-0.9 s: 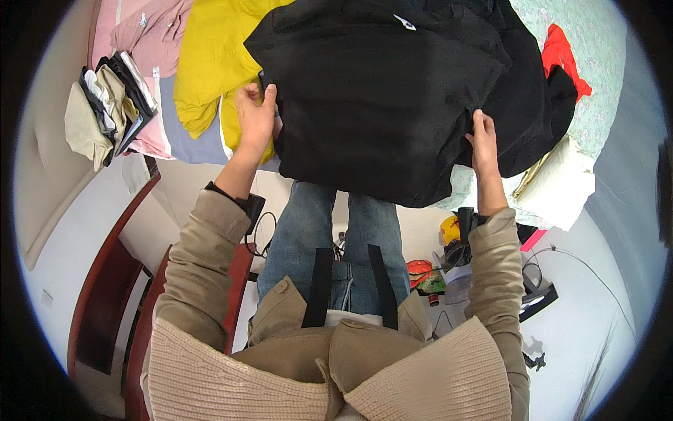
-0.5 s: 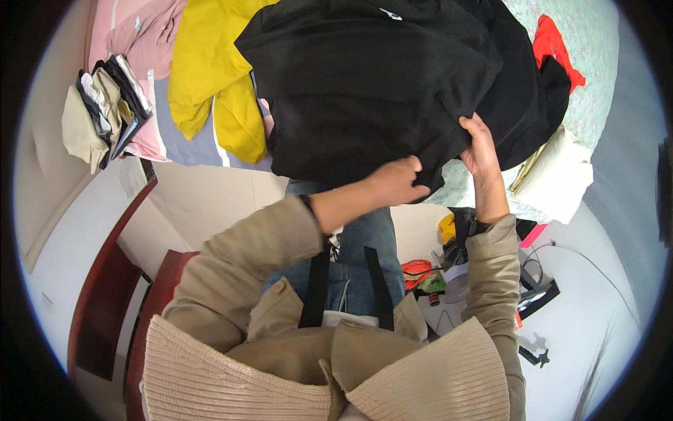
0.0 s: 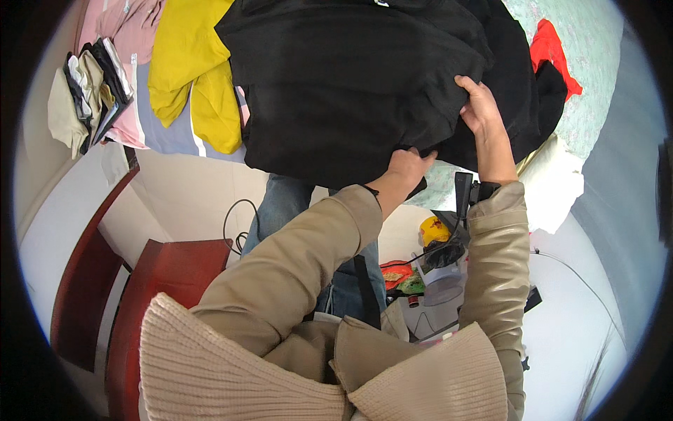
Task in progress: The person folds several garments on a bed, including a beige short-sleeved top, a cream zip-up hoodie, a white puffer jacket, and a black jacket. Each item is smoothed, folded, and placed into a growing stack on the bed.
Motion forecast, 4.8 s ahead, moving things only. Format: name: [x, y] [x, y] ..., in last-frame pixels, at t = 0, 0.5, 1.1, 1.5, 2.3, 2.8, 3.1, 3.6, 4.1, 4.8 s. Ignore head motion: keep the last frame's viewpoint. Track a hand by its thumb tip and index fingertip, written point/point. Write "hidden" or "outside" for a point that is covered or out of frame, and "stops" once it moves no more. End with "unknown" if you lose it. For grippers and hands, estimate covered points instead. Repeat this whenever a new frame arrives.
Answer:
black short-sleeved top: [352, 84] [349, 85] [298, 73] [295, 75] [284, 87] [197, 139] [251, 335] [267, 171] [324, 83] [316, 107]
left hand: [418, 165]/[431, 154] [411, 202]/[417, 197] [256, 169]/[260, 164] [243, 67]/[245, 71] [238, 93]/[244, 91] unknown
right hand: [455, 75]/[450, 70] [474, 79]/[472, 67] [236, 72]/[258, 37] [347, 78]/[364, 71] [333, 104]/[331, 93] [574, 330]/[562, 220] unknown

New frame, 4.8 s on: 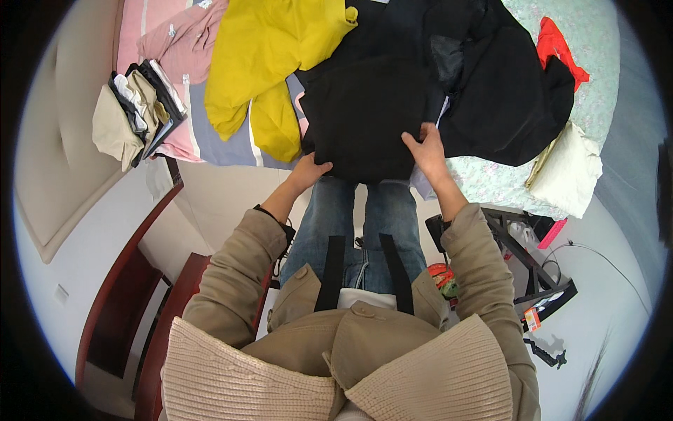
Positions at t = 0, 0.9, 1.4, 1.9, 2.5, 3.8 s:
black short-sleeved top: [366, 118] [323, 133] [254, 178] [169, 206] [73, 165] [101, 142]
left hand: [331, 164]/[324, 156] [255, 136]/[301, 148] [206, 202]/[213, 186] [149, 219]/[151, 217] [77, 198]/[77, 188] [150, 128]/[156, 122]
right hand: [406, 134]/[421, 127] [382, 149]/[366, 122] [292, 197]/[276, 180] [170, 193]/[174, 198] [94, 178]/[102, 169] [303, 150]/[307, 149]

